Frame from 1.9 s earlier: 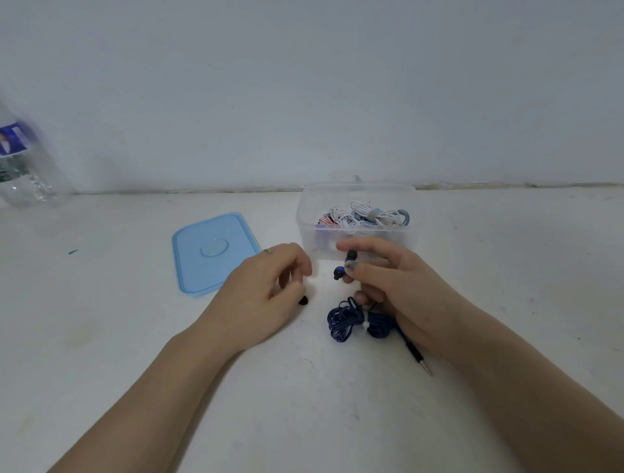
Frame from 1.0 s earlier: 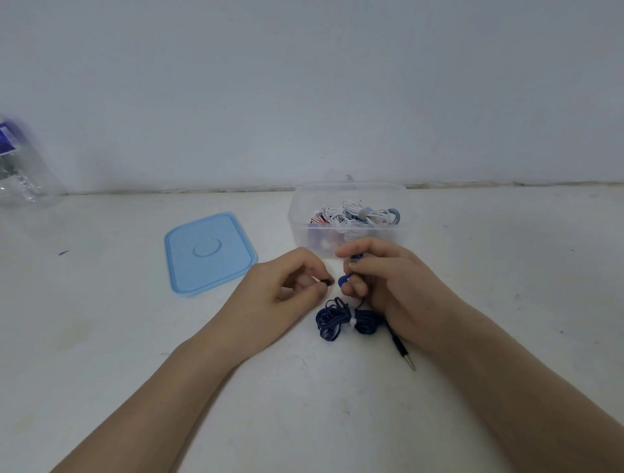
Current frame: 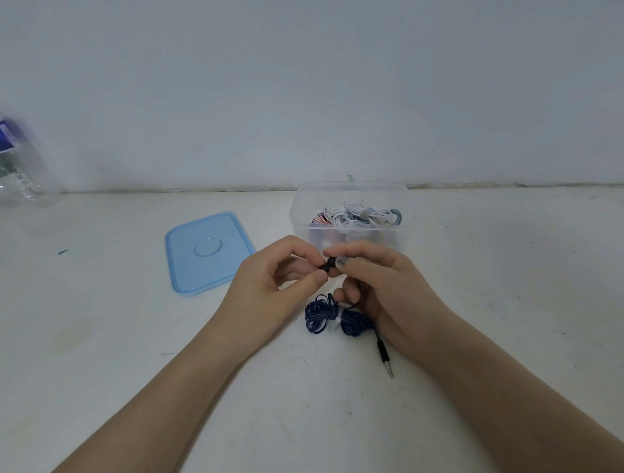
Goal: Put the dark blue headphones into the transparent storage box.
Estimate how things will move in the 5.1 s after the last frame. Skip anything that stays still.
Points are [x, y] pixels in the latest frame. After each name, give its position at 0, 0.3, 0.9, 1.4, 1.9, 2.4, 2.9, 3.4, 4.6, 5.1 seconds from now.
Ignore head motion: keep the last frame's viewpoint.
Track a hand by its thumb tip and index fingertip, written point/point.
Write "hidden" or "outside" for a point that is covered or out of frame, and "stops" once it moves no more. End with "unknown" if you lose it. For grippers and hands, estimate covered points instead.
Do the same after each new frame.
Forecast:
dark blue wired headphones: [339, 313] [339, 313] [338, 313] [338, 316] [339, 316] [336, 319] [332, 319] [325, 315] stops
right hand: [337, 265]/[323, 254] [336, 264]/[330, 254] [332, 270]/[331, 261] [330, 271]/[325, 263] [329, 272]/[333, 268] [330, 268]/[335, 268] [327, 267]/[328, 271] [329, 262]/[326, 268] [330, 265]/[327, 261] [330, 264]/[318, 255]

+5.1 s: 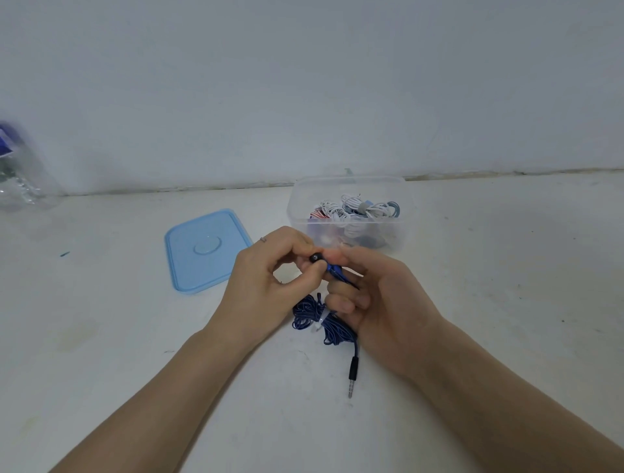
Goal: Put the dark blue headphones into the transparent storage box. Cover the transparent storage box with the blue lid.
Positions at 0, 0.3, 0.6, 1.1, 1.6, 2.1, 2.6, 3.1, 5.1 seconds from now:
dark blue wired headphones: [325, 312] [328, 309] [329, 307] [329, 309] [339, 215] [333, 198] [327, 201] [324, 188] [317, 194]
blue plastic lid: [207, 248] [207, 248] [207, 248] [207, 248] [207, 248] [207, 248] [207, 248] [207, 248] [228, 80]
left hand: [317, 262]/[312, 261] [323, 261]/[325, 247] [315, 258]/[321, 252] [319, 257]/[311, 265] [306, 157]/[301, 166] [315, 178]/[318, 174] [322, 234]/[321, 204] [302, 188]/[315, 185] [227, 117]/[230, 111]
right hand: [327, 259]/[316, 250] [328, 254]/[319, 250] [333, 261]/[314, 248] [332, 260]/[315, 253] [322, 160]/[319, 164] [335, 146]/[329, 165] [352, 196]/[341, 205] [360, 177]/[336, 184] [308, 73]/[301, 83]

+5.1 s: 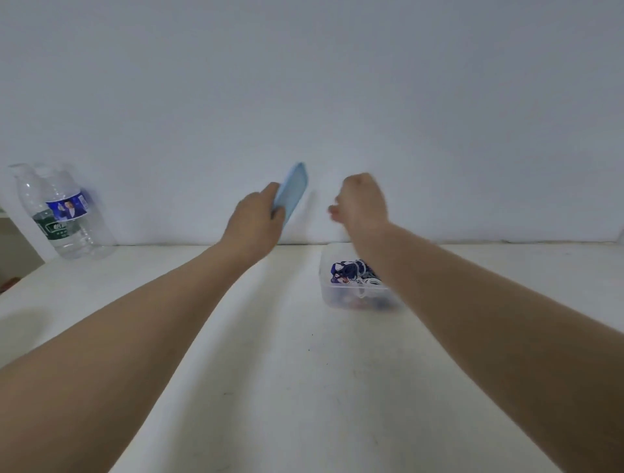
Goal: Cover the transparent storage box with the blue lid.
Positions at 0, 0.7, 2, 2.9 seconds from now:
blue plastic lid: [290, 194] [376, 264] stops
left hand: [277, 206]/[277, 199] [379, 293]/[372, 244] [350, 265]/[330, 255] [326, 260]/[321, 265]
right hand: [342, 184]/[336, 191] [413, 261]/[408, 261] [412, 260]/[408, 249] [409, 259]/[404, 256]

